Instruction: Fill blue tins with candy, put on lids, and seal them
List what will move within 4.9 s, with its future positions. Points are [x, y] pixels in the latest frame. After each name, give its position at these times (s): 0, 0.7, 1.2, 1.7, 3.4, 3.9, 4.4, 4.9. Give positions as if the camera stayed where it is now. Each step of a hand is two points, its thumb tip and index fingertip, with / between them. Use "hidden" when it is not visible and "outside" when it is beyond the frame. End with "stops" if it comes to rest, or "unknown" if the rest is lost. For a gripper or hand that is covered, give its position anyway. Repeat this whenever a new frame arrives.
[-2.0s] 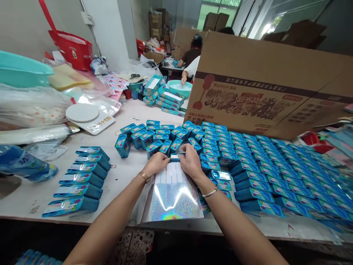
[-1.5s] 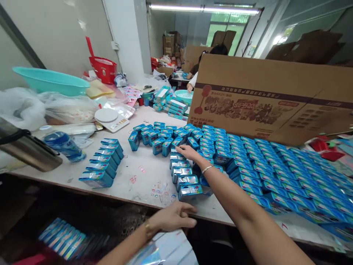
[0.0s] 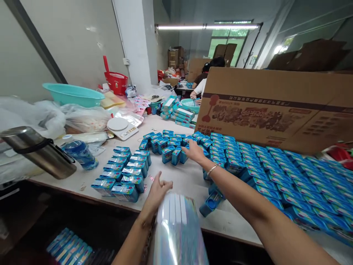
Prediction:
holographic sticker sheet: [179, 230] [178, 193] [179, 195] [174, 180] [172, 198] [194, 229] [212, 256] outside
row of blue tins: hidden [182, 157] [183, 160] [174, 150] [176, 160] [177, 174] [183, 186] [183, 186]
left hand: [172, 181]/[160, 172] [177, 168]/[176, 154] [178, 168]/[174, 157] [162, 152]/[156, 146] [170, 171]/[160, 158] [182, 195]/[161, 184] [188, 223]/[163, 207] [215, 259]/[206, 224]
right hand: [181, 148]/[185, 144] [179, 153]/[188, 146] [171, 148]/[170, 140] [176, 150]/[169, 146] [184, 145]/[189, 145] [178, 154]/[179, 154] [178, 161]/[173, 152] [232, 263]/[218, 243]

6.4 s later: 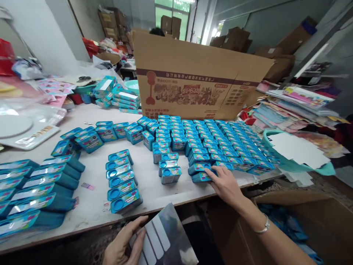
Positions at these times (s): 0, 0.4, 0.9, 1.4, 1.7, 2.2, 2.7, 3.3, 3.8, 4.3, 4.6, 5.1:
holographic sticker sheet: [164, 240] [158, 248] [153, 247] [157, 246] [157, 258] outside outside outside outside [117, 257] outside outside
blue candy tin: [202, 177] [195, 186] [181, 191] [173, 188] stops
holographic seal sticker: hidden hidden hidden hidden hidden hidden hidden [114, 223] [113, 211] [123, 203] [126, 201] [126, 201]
left hand: [142, 234]/[144, 220] [136, 244]/[139, 230] [131, 245]/[134, 232] [135, 238]/[138, 226] [137, 226]/[143, 211] [156, 225]/[156, 244] [142, 221]/[132, 245] [116, 257]/[124, 234] [99, 215]/[97, 241] [113, 207]/[113, 225] [115, 216]/[116, 234] [126, 244]/[127, 254]
right hand: [212, 179]/[205, 171] [203, 187]/[201, 182] [180, 184]/[182, 174] [179, 180]/[181, 177] [187, 196]/[192, 178] [163, 224]/[155, 219] [155, 223]/[144, 226] [121, 211]/[124, 218] [122, 199]/[122, 205] [129, 195]/[128, 190] [139, 197]/[133, 195] [146, 232]/[131, 234]

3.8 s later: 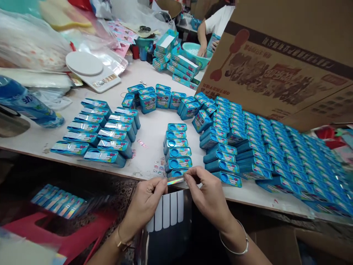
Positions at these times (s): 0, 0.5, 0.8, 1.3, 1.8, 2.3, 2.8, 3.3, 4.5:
holographic sticker sheet: [168, 225] [176, 220] [174, 230] [187, 257] [178, 250] [155, 243] [142, 214] [153, 216] outside
holographic seal sticker: [176, 180] [180, 175] stops
holographic seal sticker: hidden hidden hidden hidden hidden [179, 193] [173, 164] [177, 165] [177, 165]
left hand: [166, 179]/[161, 198] [171, 175]/[167, 189] [172, 184]/[168, 197] [193, 218]/[188, 224] [178, 207]/[177, 203] [175, 208]/[175, 198] [165, 164]/[157, 178] [168, 164]/[166, 176] [151, 194]/[158, 195]
right hand: [188, 175]/[186, 180] [188, 171]/[188, 166] [201, 179]/[198, 175] [207, 216]/[196, 211] [201, 214]/[192, 216] [188, 182]/[186, 185] [184, 159]/[184, 165] [184, 159]/[183, 152] [186, 179]/[180, 168]

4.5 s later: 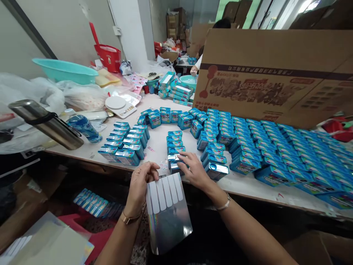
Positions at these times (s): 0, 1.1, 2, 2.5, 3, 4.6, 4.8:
holographic sticker sheet: [168, 212] [231, 216] [223, 214] [227, 206] [238, 210] [223, 206] [229, 213]
left hand: [152, 162]/[158, 169] [196, 205]/[191, 189] [204, 216]/[186, 196] [202, 203]/[189, 191] [212, 198]/[204, 195] [200, 198]/[187, 183] [202, 207]/[190, 184]
right hand: [179, 164]/[176, 158] [278, 208]/[279, 206] [271, 215]/[272, 211] [279, 221]/[277, 221] [285, 209]/[278, 209] [268, 216]/[268, 213] [282, 224]/[276, 214]

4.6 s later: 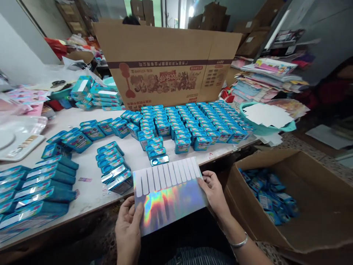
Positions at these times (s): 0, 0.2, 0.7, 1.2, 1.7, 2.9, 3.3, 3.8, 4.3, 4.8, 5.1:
holographic sticker sheet: [169, 194] [173, 197] [164, 201] [159, 202] [151, 202] [125, 209] [122, 211] [124, 208] [123, 209] [96, 228] [92, 221]
holographic seal sticker: hidden hidden hidden hidden hidden hidden hidden [118, 189] [117, 204] [83, 201] [88, 187]
left hand: [144, 203]/[134, 194] [146, 212]/[136, 194] [126, 219]/[127, 217] [130, 188]/[133, 194] [134, 190]/[136, 192] [116, 191]/[124, 184] [113, 193]/[122, 185] [110, 191]/[118, 183] [109, 195]/[118, 187] [69, 215]/[101, 198] [82, 192]/[87, 206]
right hand: [199, 178]/[202, 174] [205, 179]/[204, 173] [198, 187]/[199, 187] [177, 172]/[177, 165] [157, 178]/[162, 182] [123, 191]/[113, 189] [122, 193]/[113, 194] [123, 198]/[113, 199] [108, 204]/[100, 212] [81, 182]/[93, 179] [90, 173]/[95, 171]

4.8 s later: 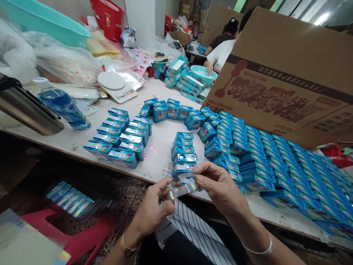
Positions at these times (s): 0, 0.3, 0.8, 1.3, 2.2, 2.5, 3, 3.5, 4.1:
holographic sticker sheet: [190, 232] [180, 215] [173, 195] [172, 198] [178, 199] [178, 198] [179, 197] [180, 204] [185, 214]
holographic seal sticker: [182, 191] [180, 173] [180, 155] [181, 157] stops
holographic seal sticker: [186, 175] [179, 164] [180, 147] [180, 149] [181, 149] [180, 145] [180, 147] [182, 149] [186, 148]
left hand: [179, 202]/[180, 189] [174, 174]/[169, 188] [176, 152]/[170, 161] [178, 156]/[173, 165] [176, 148]/[172, 158] [174, 144]/[170, 155] [176, 146]/[172, 155] [173, 146]/[173, 157] [157, 150]/[159, 156]
right hand: [197, 177]/[196, 175] [190, 163]/[191, 163] [191, 152]/[187, 151] [190, 152]/[185, 154] [189, 149]/[188, 152] [189, 146]/[188, 149] [190, 149]/[189, 151] [190, 147]/[190, 143] [197, 205]/[189, 179]

